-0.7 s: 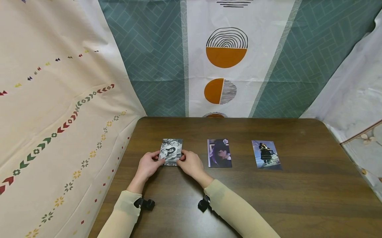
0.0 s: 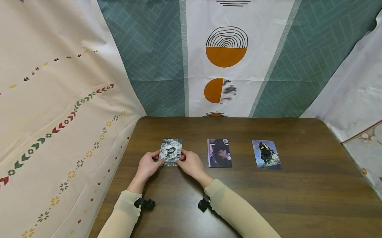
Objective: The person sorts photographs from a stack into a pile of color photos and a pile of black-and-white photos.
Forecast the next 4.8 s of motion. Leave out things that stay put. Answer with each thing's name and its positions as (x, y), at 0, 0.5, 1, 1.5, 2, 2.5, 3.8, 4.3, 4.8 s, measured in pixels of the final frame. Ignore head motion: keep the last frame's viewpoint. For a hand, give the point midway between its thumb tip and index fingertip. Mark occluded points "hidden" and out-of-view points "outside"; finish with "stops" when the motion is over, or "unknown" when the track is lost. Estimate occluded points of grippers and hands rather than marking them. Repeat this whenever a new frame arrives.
left hand: (160, 156) (161, 154) (179, 152) (201, 155) (207, 157) (208, 158) (208, 157) (208, 153) (209, 152)
right hand: (177, 156) (179, 155) (193, 152) (215, 151) (229, 153) (230, 156) (229, 153) stops

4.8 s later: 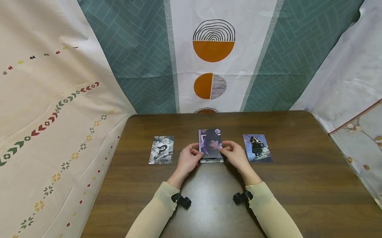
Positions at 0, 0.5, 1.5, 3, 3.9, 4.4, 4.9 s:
purple color portrait photo: (211, 143) (215, 142) (245, 144) (257, 148) stops
left hand: (200, 149) (204, 147) (235, 150) (248, 154) stops
right hand: (220, 147) (224, 146) (254, 145) (268, 151) stops

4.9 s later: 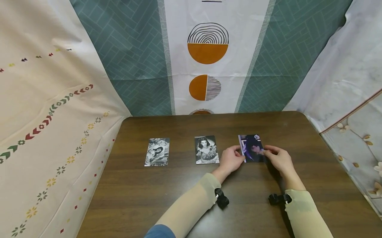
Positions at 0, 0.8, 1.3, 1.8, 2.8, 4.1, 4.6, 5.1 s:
left hand: (241, 152) (228, 148) (209, 149) (196, 150) (195, 151) (195, 151) (195, 148) (194, 144)
right hand: (263, 149) (244, 144) (226, 147) (216, 149) (216, 151) (216, 150) (215, 148) (214, 145)

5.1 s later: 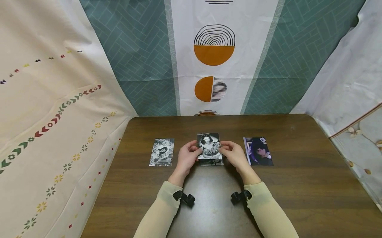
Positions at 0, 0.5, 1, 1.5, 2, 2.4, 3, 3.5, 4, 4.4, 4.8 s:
black-and-white portrait photo of a woman in a gown: (209, 146) (202, 144) (188, 145) (176, 146) (164, 150) (161, 151) stops
left hand: (198, 146) (192, 143) (178, 144) (165, 146) (153, 150) stops
right hand: (218, 146) (211, 145) (196, 146) (184, 147) (172, 150) stops

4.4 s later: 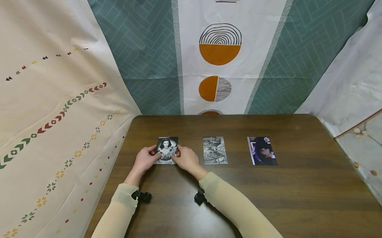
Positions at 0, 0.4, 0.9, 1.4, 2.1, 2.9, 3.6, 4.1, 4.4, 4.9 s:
left hand: (156, 150) (156, 148) (174, 145) (198, 151) (204, 153) (204, 153) (205, 151) stops
right hand: (173, 151) (174, 150) (193, 146) (218, 146) (225, 152) (224, 152) (224, 150) stops

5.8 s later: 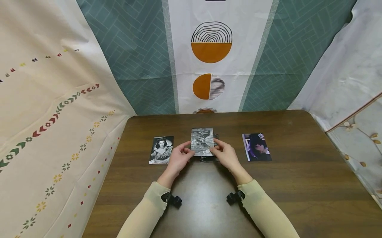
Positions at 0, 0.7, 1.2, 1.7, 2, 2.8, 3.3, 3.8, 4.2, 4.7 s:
black-and-white photo of a crowded scene: (202, 142) (190, 143) (179, 146) (170, 149) (164, 149) stops
left hand: (191, 147) (180, 147) (168, 150) (159, 151) (154, 152) (151, 152) stops
right hand: (210, 144) (198, 145) (187, 149) (177, 150) (173, 151) (168, 156) (168, 155) stops

